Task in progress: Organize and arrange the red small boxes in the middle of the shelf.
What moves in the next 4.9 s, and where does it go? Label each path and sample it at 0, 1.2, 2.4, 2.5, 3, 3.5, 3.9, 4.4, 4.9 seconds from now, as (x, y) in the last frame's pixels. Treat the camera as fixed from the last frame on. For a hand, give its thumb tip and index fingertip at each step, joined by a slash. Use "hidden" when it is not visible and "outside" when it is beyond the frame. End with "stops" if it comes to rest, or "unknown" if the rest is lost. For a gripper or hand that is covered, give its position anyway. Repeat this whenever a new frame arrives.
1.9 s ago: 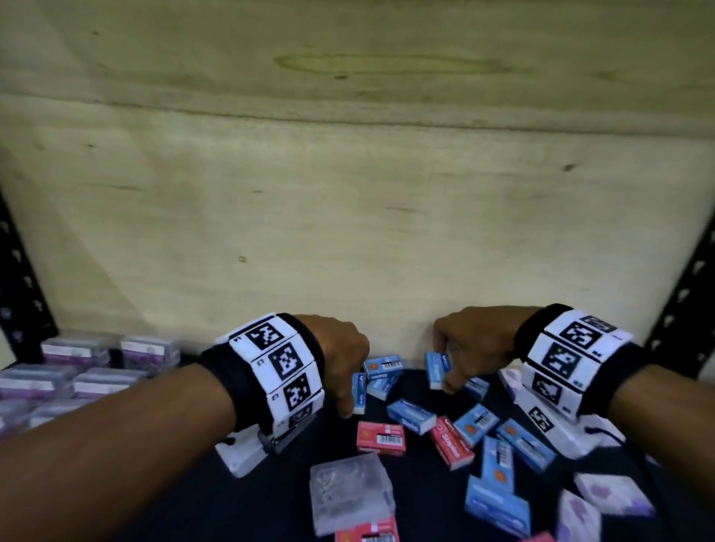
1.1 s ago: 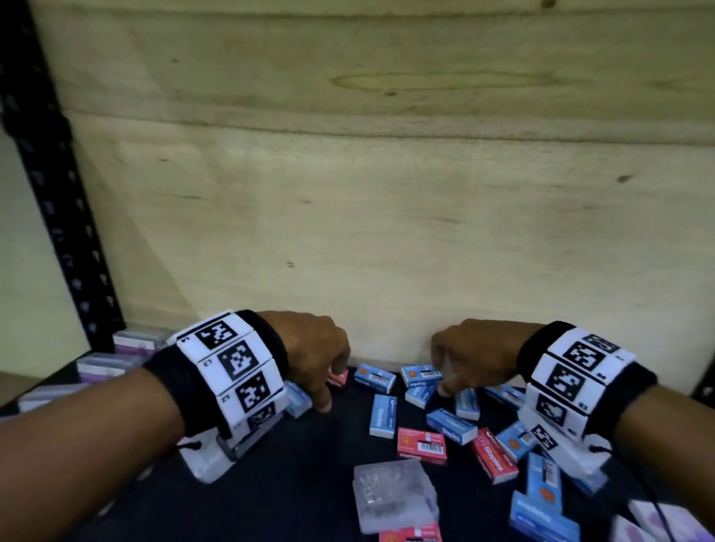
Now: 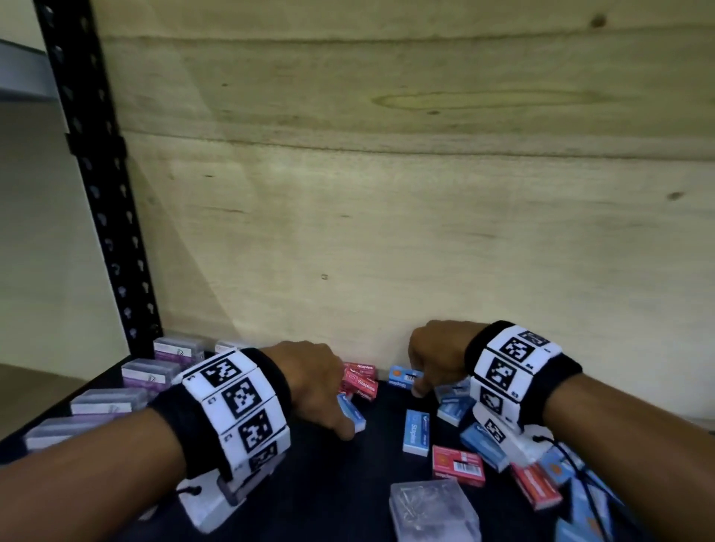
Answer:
red staples box: (458, 465) (462, 466) (390, 424) (349, 434) (273, 491) (265, 493) stops
red staples box: (535, 485) (534, 480) (501, 438) (462, 434) (344, 485) stops
red staples box: hidden hidden hidden hidden (302, 368) (302, 368) (316, 372) (311, 374) (283, 417)
red staples box: hidden hidden hidden hidden (306, 384) (306, 384) (320, 383) (316, 387) (293, 432)
red staples box: hidden hidden hidden hidden (354, 371) (354, 371) (351, 368) (357, 372) (342, 415)
red staples box: hidden hidden hidden hidden (358, 383) (358, 383) (352, 380) (361, 382) (350, 428)
blue staples box: (406, 378) (495, 412) hidden hidden hidden hidden hidden hidden hidden
blue staples box: (351, 412) hidden (434, 423) stops
left hand: (358, 431)/(319, 402) (456, 473)/(457, 447) (382, 436)/(385, 415) (339, 448)/(344, 426) (253, 517)/(265, 480) (315, 395)/(308, 347) (318, 397)/(310, 370) (310, 404)/(299, 371) (292, 449)/(278, 415)
right hand: (413, 395)/(439, 379) (528, 471)/(518, 434) (511, 477)/(499, 419) (463, 470)/(463, 418) (341, 519)/(367, 464) (363, 409)/(372, 373) (361, 397)/(365, 365) (367, 399)/(378, 374) (359, 447)/(361, 404)

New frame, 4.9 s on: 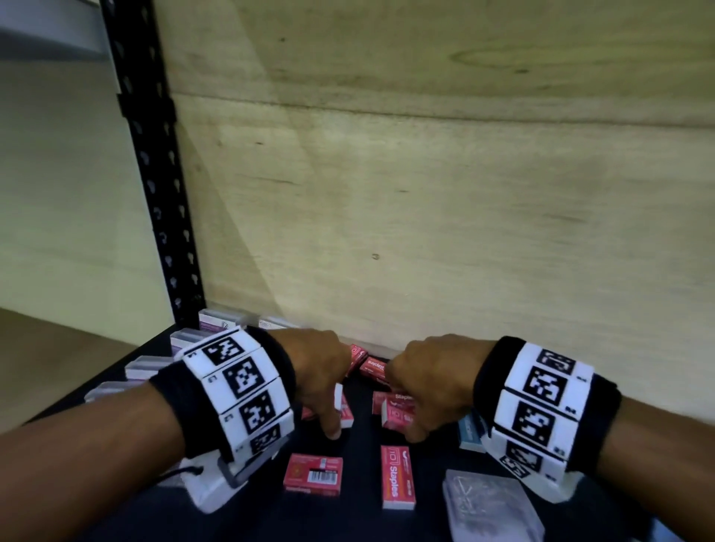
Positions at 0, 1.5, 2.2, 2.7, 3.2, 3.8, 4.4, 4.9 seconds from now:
red staples box: (331, 399) (324, 427) (324, 427) (324, 427) (324, 427) (333, 422) (347, 378) (347, 386)
red staples box: (389, 401) (393, 419) (393, 419) (393, 419) (393, 419) (389, 416) (418, 407) (417, 398)
red staples box: (398, 416) (405, 438) stops
red staples box: (355, 356) (363, 359) (387, 366) (371, 362) (377, 360) stops
red staples box: (375, 370) (410, 385) (440, 378) (420, 373) (422, 371) hidden hidden (414, 367)
left hand: (339, 433)/(325, 397) (353, 372)/(358, 350) (380, 366)/(382, 351) (358, 364)/(353, 350) (355, 365)/(355, 344) (317, 441)/(344, 406) (344, 387)/(367, 368) (351, 387)/(360, 374)
right hand: (409, 436)/(409, 392) (426, 385)/(418, 368) (444, 382)/(448, 363) (411, 373)/(422, 360) (418, 355)/(419, 350) (395, 426)/(385, 407) (418, 396)/(400, 395) (421, 398)/(422, 388)

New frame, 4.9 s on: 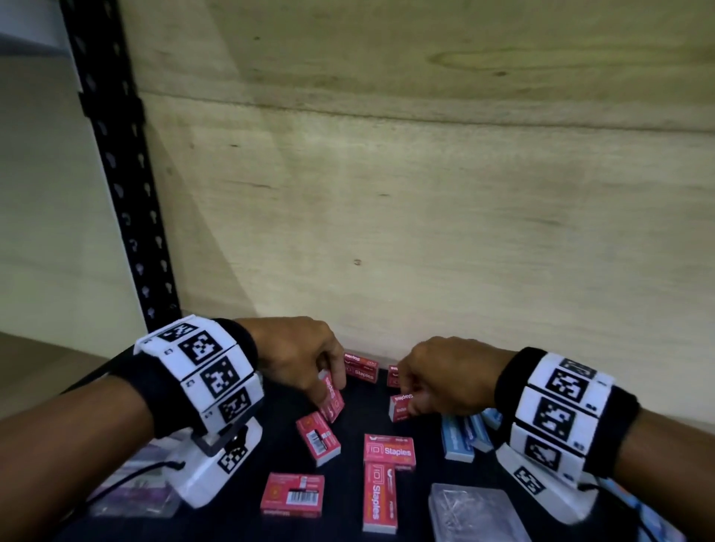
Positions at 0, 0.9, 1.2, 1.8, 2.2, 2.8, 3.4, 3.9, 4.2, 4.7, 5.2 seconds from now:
red staples box: (293, 494) (293, 494) (293, 494) (293, 494) (293, 494) (293, 494) (293, 494) (293, 494) (293, 494) (304, 480) (317, 446)
red staples box: (380, 497) (380, 497) (380, 497) (380, 497) (380, 497) (380, 497) (380, 497) (380, 497) (380, 497) (384, 485) (406, 449)
red staples box: (318, 438) (318, 438) (318, 438) (318, 438) (319, 438) (343, 430) (339, 414) stops
red staples box: (402, 407) (423, 394) (415, 393) (400, 392) stops
red staples box: (389, 450) (389, 450) (389, 450) (389, 450) (389, 450) (400, 440) (398, 420) hidden hidden hidden hidden
left hand: (333, 399)/(343, 385) (340, 382)/(361, 376) (327, 393)/(358, 386) (331, 385)/(353, 356) (303, 431)/(342, 415) (335, 439)/(334, 419) (334, 405)/(324, 403) (312, 454)/(311, 433) (270, 535)/(290, 472) (288, 480)/(311, 465) (307, 426)/(326, 422)
right hand: (406, 408)/(407, 397) (419, 405)/(425, 387) (416, 404)/(410, 385) (410, 401)/(401, 380) (397, 420)/(384, 407) (420, 464)/(422, 428) (414, 428)/(417, 407) (405, 453)/(381, 437) (412, 517)/(355, 479) (384, 524)/(379, 468) (420, 464)/(378, 439)

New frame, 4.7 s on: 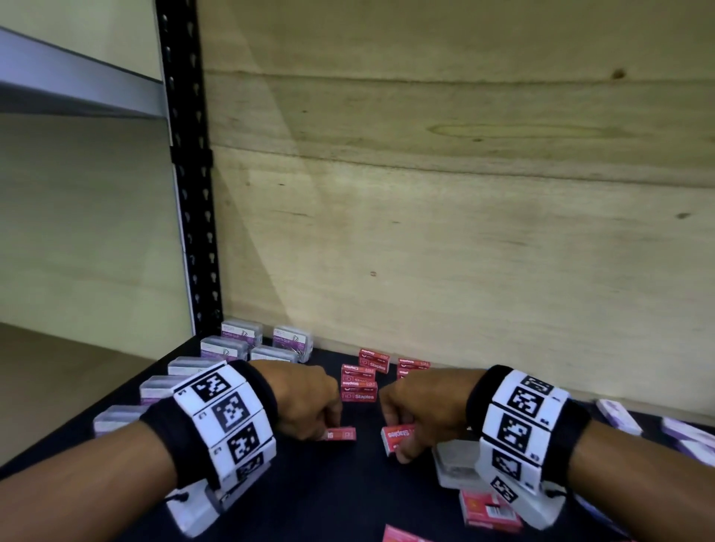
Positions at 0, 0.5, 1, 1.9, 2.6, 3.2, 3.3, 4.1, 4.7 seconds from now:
red staples box: (337, 434) (345, 412) (348, 411) hidden (356, 419) stops
red staples box: (398, 438) (414, 413) (404, 413) (409, 418) (409, 418) (409, 418) (409, 418) (409, 418) hidden
red staples box: (403, 535) (403, 535) (403, 535) (403, 535) (395, 521) (394, 495) (392, 482) (356, 430) (357, 430)
red staples box: (489, 510) (489, 510) (489, 510) (489, 510) (473, 502) (452, 471) (449, 466) (421, 426) (407, 438)
left hand: (326, 430)/(341, 425) (338, 397)/(350, 398) (341, 405)/(352, 399) outside/(407, 504) outside/(393, 529) (393, 524)/(392, 506) (390, 505)/(387, 500) (357, 428)/(346, 439) (357, 422)/(346, 431)
right hand: (399, 461)/(394, 426) (425, 420)/(392, 406) (408, 417)/(395, 401) (472, 470)/(482, 458) (460, 527)/(475, 448) (482, 515)/(483, 498) (476, 489)/(483, 491) (419, 422)/(409, 402) (410, 439)/(396, 419)

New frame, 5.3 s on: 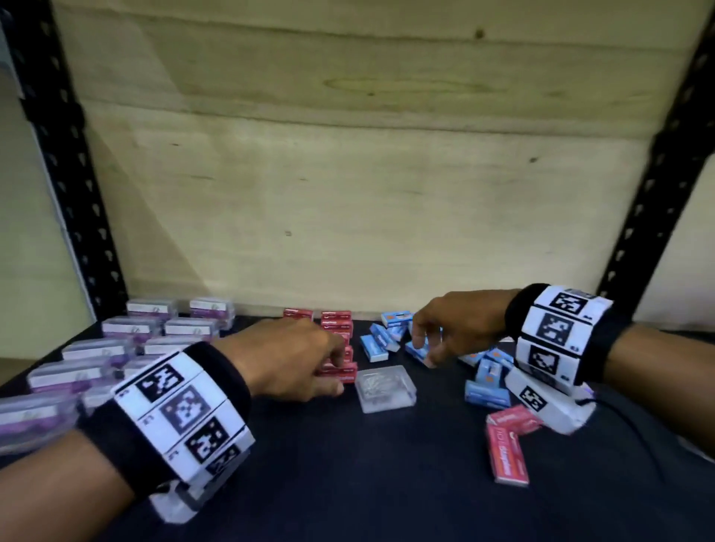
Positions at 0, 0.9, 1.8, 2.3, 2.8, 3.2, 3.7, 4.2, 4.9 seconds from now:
red staples box: (338, 372) (338, 372) (338, 372) (338, 372) (338, 372) (338, 372) (338, 372) (338, 372) (330, 385)
clear plastic box of paper clips: (385, 388) (417, 397) (411, 390) (391, 378) (183, 370) outside outside outside outside
clear plastic box of paper clips: hidden outside (553, 360) (483, 353) (296, 358) (139, 426) (97, 447) (102, 442) (102, 442)
left hand: (346, 389)/(338, 363) (411, 420)/(411, 378) (399, 374)/(412, 381) (384, 375)/(386, 363) (170, 366)/(186, 346) outside/(7, 418) outside (93, 377)/(103, 351) (272, 397)/(263, 363)
right hand: (422, 361)/(416, 346) (680, 434)/(679, 396) (537, 392)/(527, 357) (478, 367)/(455, 325) (294, 365)/(272, 335) (131, 434)/(116, 391) (80, 459)/(81, 416) (235, 354)/(242, 340) (338, 408)/(357, 382)

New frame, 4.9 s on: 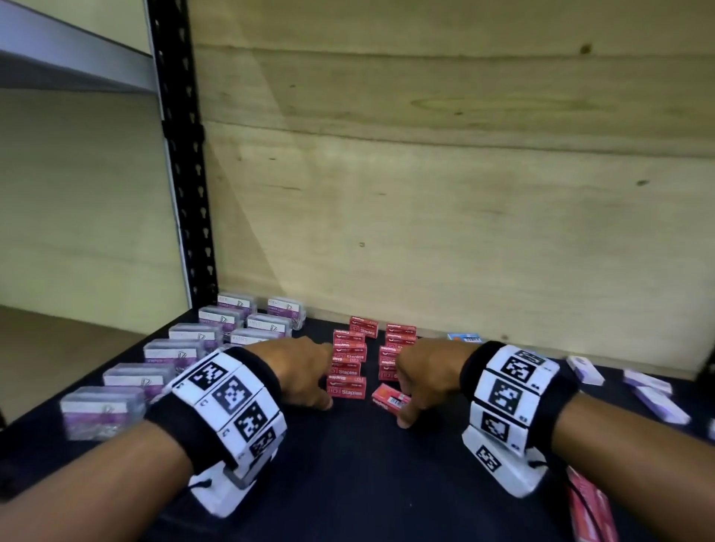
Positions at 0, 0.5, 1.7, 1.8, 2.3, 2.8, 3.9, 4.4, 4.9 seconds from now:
red staples box: (391, 399) (397, 388) hidden hidden (411, 392) hidden hidden hidden hidden
red staples box: (592, 512) (592, 512) (592, 512) (592, 512) (587, 514) (498, 472) (400, 440) (331, 411) (336, 407)
red staples box: (601, 476) (601, 476) (601, 476) (601, 476) (602, 478) (592, 479) (492, 444) (404, 421) (394, 417)
left hand: (336, 401)/(329, 367) (338, 385)/(338, 372) (447, 423)/(428, 399) (506, 454)/(481, 425) outside/(565, 482) (519, 496)/(473, 453) (397, 445)/(401, 431) (326, 417)/(324, 400) (333, 410)/(332, 395)
right hand: (398, 424)/(418, 400) (413, 379)/(418, 392) (566, 402)/(554, 393) (593, 433)/(570, 419) (623, 499)/(592, 459) (606, 503)/(580, 459) (492, 449)/(485, 445) (394, 425)/(403, 410) (401, 427)/(407, 408)

